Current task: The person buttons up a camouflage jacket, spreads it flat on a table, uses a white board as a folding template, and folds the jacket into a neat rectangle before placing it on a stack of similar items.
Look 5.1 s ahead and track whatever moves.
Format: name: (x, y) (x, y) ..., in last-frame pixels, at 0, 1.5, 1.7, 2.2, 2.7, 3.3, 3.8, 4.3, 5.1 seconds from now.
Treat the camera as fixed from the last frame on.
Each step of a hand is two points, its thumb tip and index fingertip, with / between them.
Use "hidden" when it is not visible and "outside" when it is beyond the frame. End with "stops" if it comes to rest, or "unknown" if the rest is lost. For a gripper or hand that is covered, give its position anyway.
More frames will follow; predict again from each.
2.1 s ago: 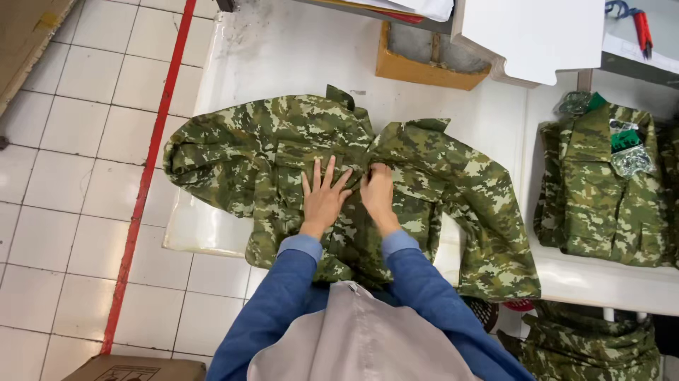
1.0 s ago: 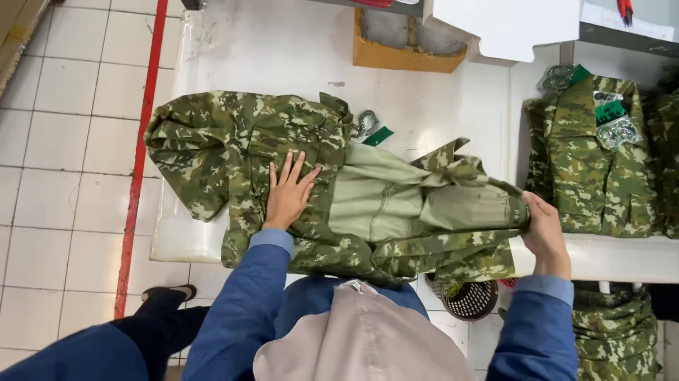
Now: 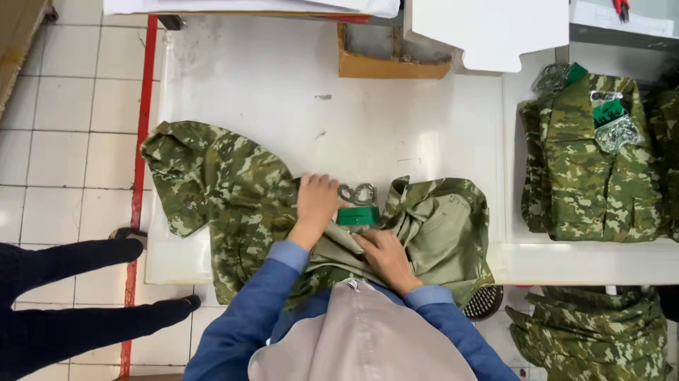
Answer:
camouflage jacket: (334, 238) (317, 242) (322, 237) (326, 237) (332, 236) (339, 182) (334, 181) (323, 189) (307, 194)
left hand: (348, 211)/(334, 192) (365, 218)/(363, 222) (361, 215)/(358, 221) (277, 177)/(282, 200) (325, 207)/(304, 170) (307, 139)/(277, 111) (326, 183)/(311, 155) (369, 252)/(348, 226) (350, 233)/(352, 221)
right hand: (365, 249)/(355, 240) (366, 220)/(370, 219) (365, 218)/(370, 226) (456, 202)/(460, 225) (502, 242)/(513, 236) (520, 203)/(536, 194) (480, 257)/(480, 251) (360, 288)/(361, 275) (363, 223)/(365, 220)

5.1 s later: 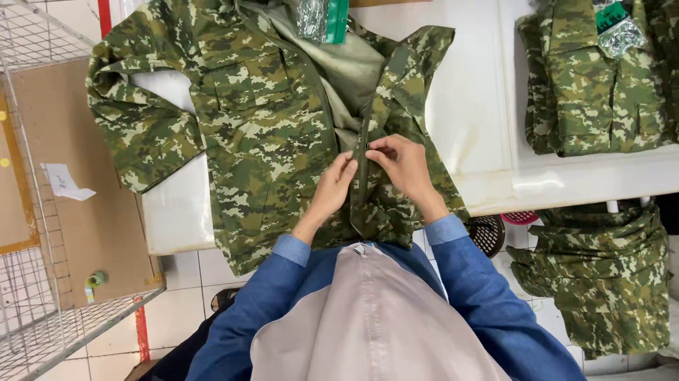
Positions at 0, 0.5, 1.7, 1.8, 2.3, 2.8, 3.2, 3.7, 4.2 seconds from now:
camouflage jacket: (308, 132) (306, 127) (311, 122) (313, 121) (311, 114) (306, 118) stops
left hand: (359, 167)/(357, 158) (400, 110)/(395, 122) (407, 106)/(407, 124) (418, 107)/(404, 120) (383, 113)/(362, 125) (355, 103)/(354, 109) (358, 99)/(358, 106) (315, 63)/(319, 77) (361, 210)/(342, 182)
right hand: (370, 155)/(372, 152) (401, 136)/(403, 136) (418, 127)/(417, 127) (419, 124)/(418, 124) (379, 133)/(378, 132) (357, 125)/(355, 125) (358, 125)/(359, 129) (344, 190)/(353, 192) (430, 190)/(431, 189)

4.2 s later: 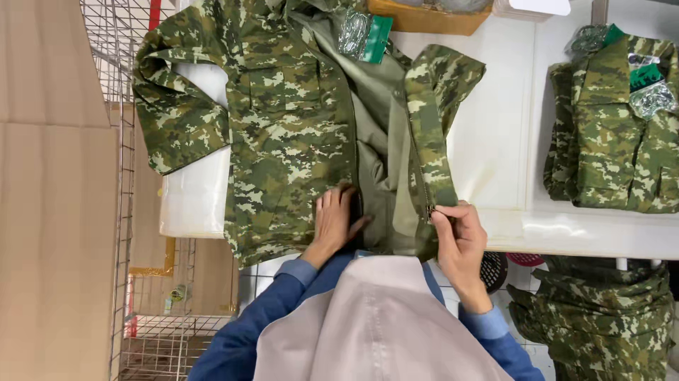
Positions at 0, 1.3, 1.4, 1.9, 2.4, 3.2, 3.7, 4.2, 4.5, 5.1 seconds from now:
left hand: (369, 226)/(355, 195) (387, 200)/(385, 199) (382, 198)/(380, 198) (379, 208)/(376, 190) (392, 207)/(387, 191) (393, 208)/(398, 195) (402, 186)/(396, 201) (396, 186)/(396, 194) (402, 189)/(395, 205) (399, 199)/(405, 207)
right hand: (440, 218)/(441, 217) (380, 212)/(391, 204) (374, 214)/(383, 200) (389, 207)/(382, 200) (405, 196)/(398, 194) (406, 206)/(404, 209) (396, 203)/(396, 206) (402, 212)/(398, 209) (398, 210)/(396, 207) (397, 213)/(399, 216)

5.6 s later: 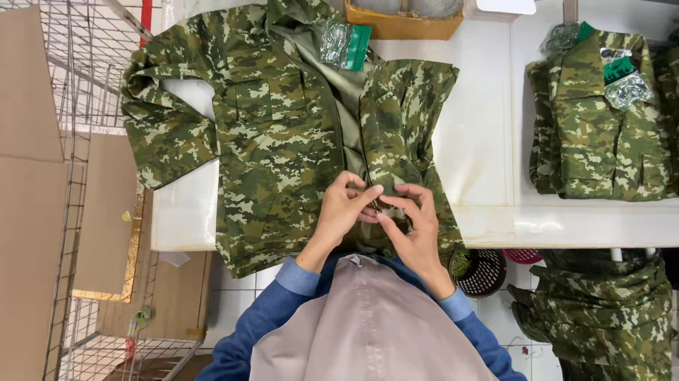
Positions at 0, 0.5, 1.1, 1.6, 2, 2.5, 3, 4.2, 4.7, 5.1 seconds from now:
left hand: (379, 193)/(367, 193) (388, 215)/(385, 194) (387, 211)/(384, 190) (361, 193)/(361, 177) (382, 209)/(378, 189) (380, 213)/(379, 206) (381, 213)/(378, 195) (366, 214)/(370, 207) (392, 196)/(377, 202) (397, 191)/(384, 200)
right hand: (384, 216)/(384, 202) (395, 202)/(391, 199) (393, 200)/(389, 196) (473, 202)/(465, 221) (383, 209)/(383, 192) (401, 206)/(389, 204) (385, 203)/(385, 200) (383, 203)/(383, 203) (380, 218)/(385, 226) (402, 209)/(397, 204)

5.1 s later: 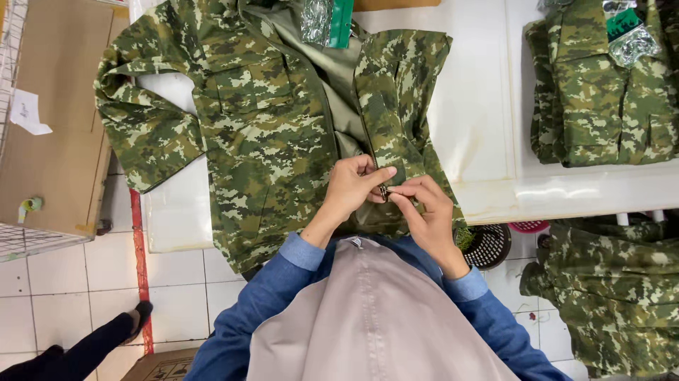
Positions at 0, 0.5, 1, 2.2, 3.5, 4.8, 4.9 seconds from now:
left hand: (392, 175)/(379, 186) (384, 189)/(385, 193) (382, 178)/(381, 181) (372, 185)/(376, 180) (373, 186)/(379, 188) (381, 200)/(381, 192) (380, 197)/(380, 190)
right hand: (398, 194)/(392, 190) (385, 197)/(383, 197) (384, 200)/(379, 196) (385, 197)/(384, 179) (382, 200)/(383, 183) (388, 201)/(389, 191) (386, 200)/(387, 191)

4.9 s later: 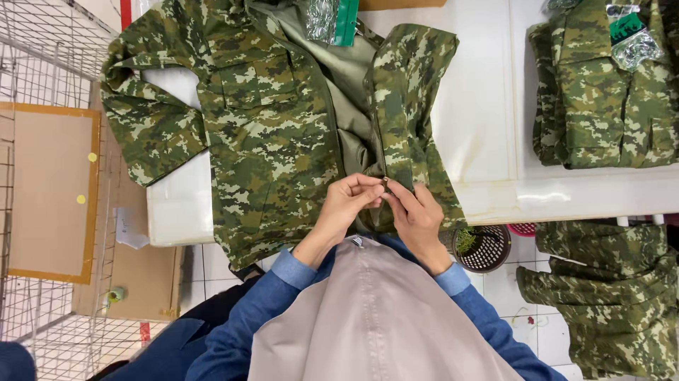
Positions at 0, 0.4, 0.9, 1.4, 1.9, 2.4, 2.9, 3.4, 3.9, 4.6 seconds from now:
camouflage jacket: (315, 122) (310, 121) (300, 136) (323, 146) (353, 161) (359, 150) (361, 148) (354, 152) (352, 159) (370, 164)
left hand: (382, 193)/(382, 187) (381, 190)/(382, 185) (342, 244)/(328, 254) (358, 212)/(356, 211) (373, 216)/(372, 208) (414, 213)/(419, 212) (415, 213)/(419, 212) (416, 220)/(414, 223) (416, 230)/(412, 231) (454, 273)/(457, 273)
right hand: (388, 196)/(390, 187) (386, 196)/(387, 182) (396, 199)/(393, 191) (503, 141)/(505, 135) (434, 229)/(423, 224) (430, 216)/(428, 208) (433, 216)/(433, 209) (420, 218)/(411, 209) (417, 219)/(417, 213) (417, 64)/(423, 61)

